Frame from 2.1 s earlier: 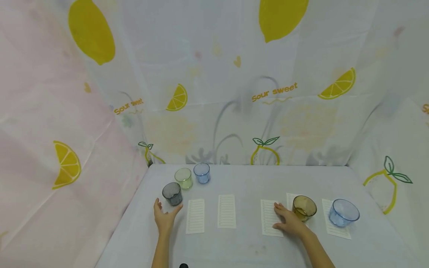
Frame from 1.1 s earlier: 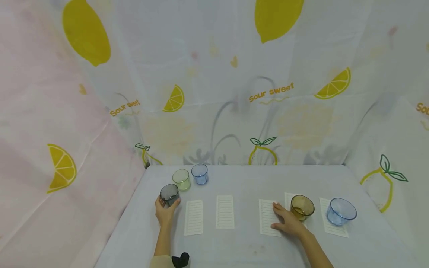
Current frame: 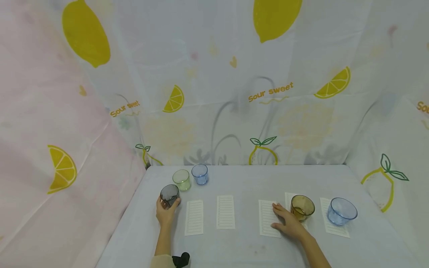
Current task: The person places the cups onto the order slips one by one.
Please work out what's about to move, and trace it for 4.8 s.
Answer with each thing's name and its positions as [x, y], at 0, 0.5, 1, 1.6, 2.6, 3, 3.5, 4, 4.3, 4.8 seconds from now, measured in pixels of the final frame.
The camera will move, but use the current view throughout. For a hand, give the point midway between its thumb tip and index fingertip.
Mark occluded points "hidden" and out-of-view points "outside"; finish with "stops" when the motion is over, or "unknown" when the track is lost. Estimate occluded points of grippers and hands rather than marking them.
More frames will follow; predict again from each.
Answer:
gray glass cup: [170, 195] [170, 196] [171, 189] [200, 190] [247, 199] [260, 201] [271, 205] [271, 205] [271, 208] [270, 210]
left hand: [165, 198] [164, 196] [167, 190] [194, 190] [243, 199] [257, 201] [267, 205] [268, 206] [267, 209] [266, 211]

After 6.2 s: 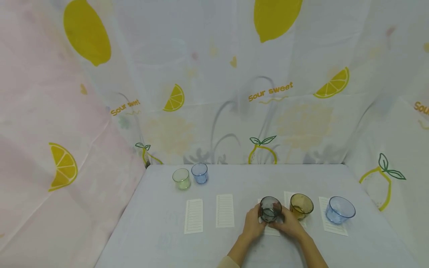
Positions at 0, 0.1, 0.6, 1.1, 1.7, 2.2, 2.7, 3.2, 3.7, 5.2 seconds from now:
left hand: [261, 214] [261, 213] [261, 211] [263, 210] [262, 207] [263, 209] [264, 212] [265, 212] [243, 210] [168, 208]
right hand: [267, 216] [267, 216] [267, 215] [267, 215] [268, 215] [266, 219] [267, 217] [267, 217] [280, 226] [235, 217]

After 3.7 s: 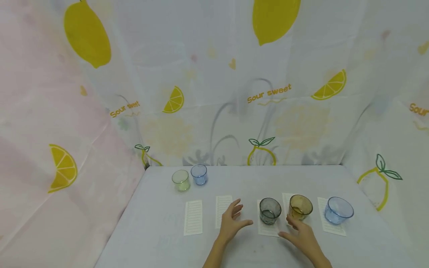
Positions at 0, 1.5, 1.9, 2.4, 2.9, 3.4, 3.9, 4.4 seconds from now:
left hand: [243, 211] [168, 209] [170, 199] [171, 185] [173, 180] [175, 178] [176, 180] [173, 182]
right hand: [279, 226] [234, 218] [231, 217] [230, 217] [229, 219] stops

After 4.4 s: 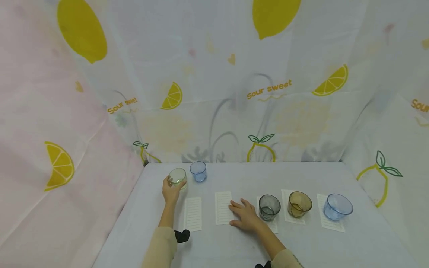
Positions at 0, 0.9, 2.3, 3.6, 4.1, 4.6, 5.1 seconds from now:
green glass cup: [178, 178] [190, 185] [225, 200] [228, 206] stops
left hand: [172, 179] [185, 186] [220, 201] [222, 207] [222, 212] stops

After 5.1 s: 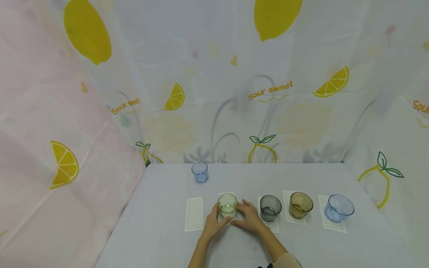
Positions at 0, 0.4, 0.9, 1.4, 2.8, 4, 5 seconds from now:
small blue glass cup: [200, 172] [200, 172] [200, 172] [200, 172] [200, 172] [200, 171] [187, 183]
left hand: [221, 211] [216, 212] [190, 212] [174, 217] [179, 200] [196, 167] [181, 183]
right hand: [229, 215] [231, 211] [229, 207] [197, 218] stops

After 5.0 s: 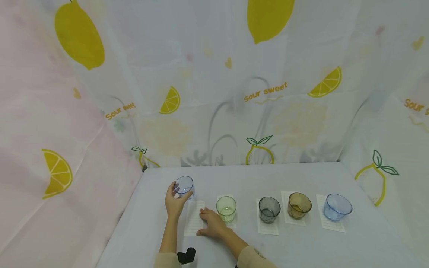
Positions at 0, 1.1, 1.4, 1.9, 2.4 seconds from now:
small blue glass cup: [184, 187] [189, 208] [193, 209] [193, 213] [192, 217]
left hand: [179, 187] [182, 208] [186, 210] [187, 214] [187, 221]

